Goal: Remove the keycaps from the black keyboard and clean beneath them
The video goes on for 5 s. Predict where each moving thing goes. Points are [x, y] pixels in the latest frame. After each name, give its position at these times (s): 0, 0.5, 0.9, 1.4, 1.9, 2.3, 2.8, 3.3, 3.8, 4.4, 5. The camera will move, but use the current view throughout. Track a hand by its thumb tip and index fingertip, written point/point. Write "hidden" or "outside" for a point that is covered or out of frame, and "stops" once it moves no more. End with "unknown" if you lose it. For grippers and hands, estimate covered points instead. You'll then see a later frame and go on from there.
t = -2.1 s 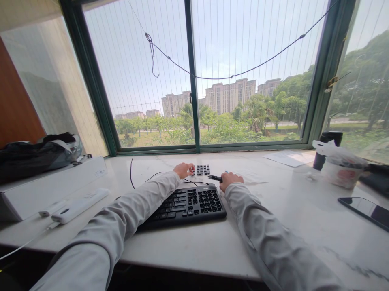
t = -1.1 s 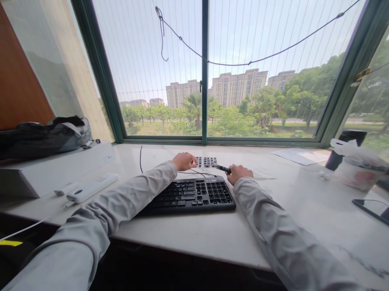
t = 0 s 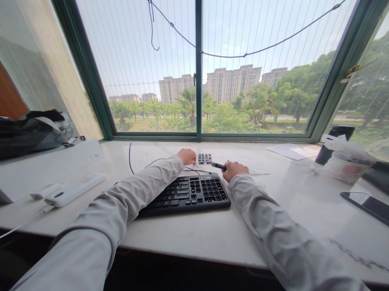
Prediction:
black keycap puller tool: [220, 167] [221, 165] [222, 151] [205, 167] [204, 170] [205, 171] [203, 172] [198, 173] stops
left hand: [197, 164]/[195, 162] [197, 161]/[194, 160] [193, 184]/[192, 182] [195, 197]/[192, 191] [193, 198]/[193, 197] [192, 199]/[191, 199] [190, 200]/[191, 200] [189, 201]/[187, 201] [188, 201]/[187, 200] [189, 201]/[189, 200] [188, 203]/[191, 200]
right hand: [223, 170]/[225, 170] [222, 169]/[225, 168] [214, 153]/[217, 161] [195, 163]/[199, 177] [195, 166]/[199, 176] [194, 168]/[199, 176] [192, 170]/[197, 177] [187, 173]/[191, 178] [187, 174]/[190, 178] [187, 174]/[190, 179] [187, 177]/[190, 183]

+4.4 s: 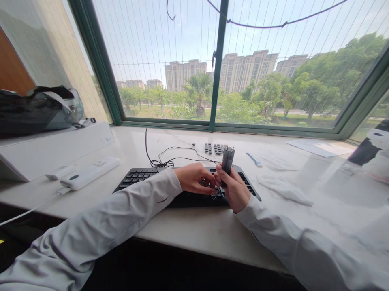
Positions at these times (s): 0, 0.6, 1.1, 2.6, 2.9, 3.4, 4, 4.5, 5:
black keycap puller tool: [227, 165] [227, 165] [229, 166] hidden [235, 149] [229, 153] [232, 151] [238, 155] [237, 156]
small black keycap: hidden hidden hidden [222, 181] [214, 164] [213, 162] [209, 158] [201, 152] [206, 152]
left hand: [215, 194]/[212, 192] [214, 196]/[215, 193] [220, 201]/[216, 191] [223, 182]/[221, 177] [216, 169]/[218, 163] [217, 166]/[218, 161] [210, 162]/[209, 158] [202, 155]/[201, 153] [207, 154]/[206, 152]
right hand: [217, 165]/[216, 170] [218, 169]/[218, 175] [215, 166]/[219, 180] unknown

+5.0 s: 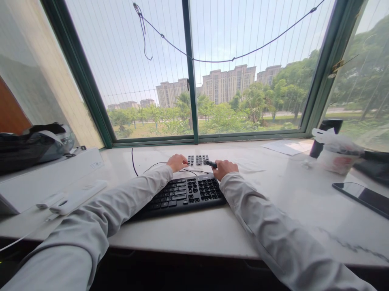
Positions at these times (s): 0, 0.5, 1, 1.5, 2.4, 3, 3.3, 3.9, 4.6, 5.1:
black keycap puller tool: [212, 164] [212, 164] [212, 164] [212, 164] [212, 164] [212, 164] [212, 164] [204, 167] [189, 172] [189, 173]
left hand: [188, 166]/[188, 164] [189, 166]/[188, 165] [189, 167]/[189, 166] [189, 167]/[188, 166] [189, 165]/[189, 165] [189, 165]/[189, 164] [189, 164]/[189, 163] [187, 181]/[186, 181] [184, 198]/[187, 196] [181, 201]/[181, 201]

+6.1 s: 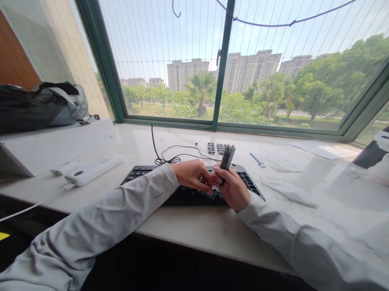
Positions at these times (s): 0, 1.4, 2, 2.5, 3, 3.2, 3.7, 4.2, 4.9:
black keycap puller tool: [226, 163] [227, 176] [254, 154] [253, 151] [254, 148] [256, 149] [248, 152] [257, 149] [233, 152]
small black keycap: hidden hidden [224, 180] [223, 179] [222, 176] [222, 174] [222, 172] [221, 169] [217, 157]
left hand: [213, 195]/[211, 193] [219, 198]/[215, 189] [224, 185]/[225, 178] [225, 182]/[221, 177] [225, 177]/[219, 179] [224, 173]/[220, 175] [225, 176]/[223, 171] [224, 172]/[218, 168] [220, 161]/[216, 155]
right hand: [215, 167]/[217, 172] [213, 178]/[213, 185] [239, 156]/[239, 167] [247, 146]/[244, 159] [246, 147]/[244, 158] [244, 148]/[244, 158] [236, 154]/[237, 162] [243, 151]/[244, 159] [218, 158]/[217, 162]

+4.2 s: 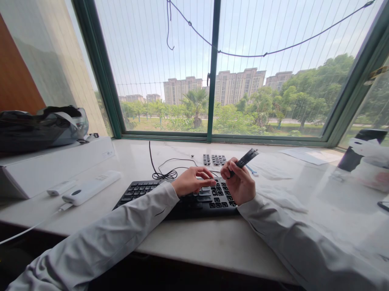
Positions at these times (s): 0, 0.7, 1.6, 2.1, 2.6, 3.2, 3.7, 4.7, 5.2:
black keyboard: [182, 199] [182, 199] [182, 199] [182, 199] [182, 199] [182, 199] [182, 199] [182, 199] [194, 197]
black keycap puller tool: [244, 161] [225, 163] [233, 167] [233, 167] [232, 168] [232, 169] [232, 170] [234, 171] [238, 170]
small black keycap: [215, 180] [211, 169] [201, 167] [199, 159] [199, 162] [201, 163] stops
left hand: [218, 183]/[213, 180] [213, 173]/[210, 167] [203, 172]/[200, 169] [202, 161]/[199, 159] [201, 163]/[199, 162] [202, 165]/[201, 163] [202, 165]/[199, 163] [197, 170]/[191, 170] [189, 178]/[184, 180]
right hand: [231, 163]/[234, 170] [212, 170]/[212, 174] [237, 172]/[238, 170] [238, 172]/[238, 170] [237, 174]/[237, 171] [238, 175]/[238, 173] [237, 175]/[237, 173] [238, 177]/[240, 174] [236, 175]/[241, 177]

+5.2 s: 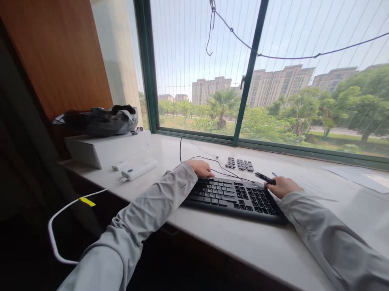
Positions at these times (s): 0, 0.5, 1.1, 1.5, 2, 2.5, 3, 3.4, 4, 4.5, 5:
black keycap puller tool: [266, 179] [266, 179] [265, 179] [266, 180] [269, 183] [267, 185] [266, 184] [272, 184] [281, 166] [269, 159] [249, 163]
left hand: [215, 177]/[209, 177] [210, 177]/[207, 177] [201, 209]/[224, 178] [202, 214]/[228, 180] [199, 214]/[231, 186] [198, 205]/[214, 179] [181, 169]/[174, 174] [185, 167]/[180, 171] [219, 168]/[213, 169] [227, 177]/[222, 180] [230, 181]/[226, 182]

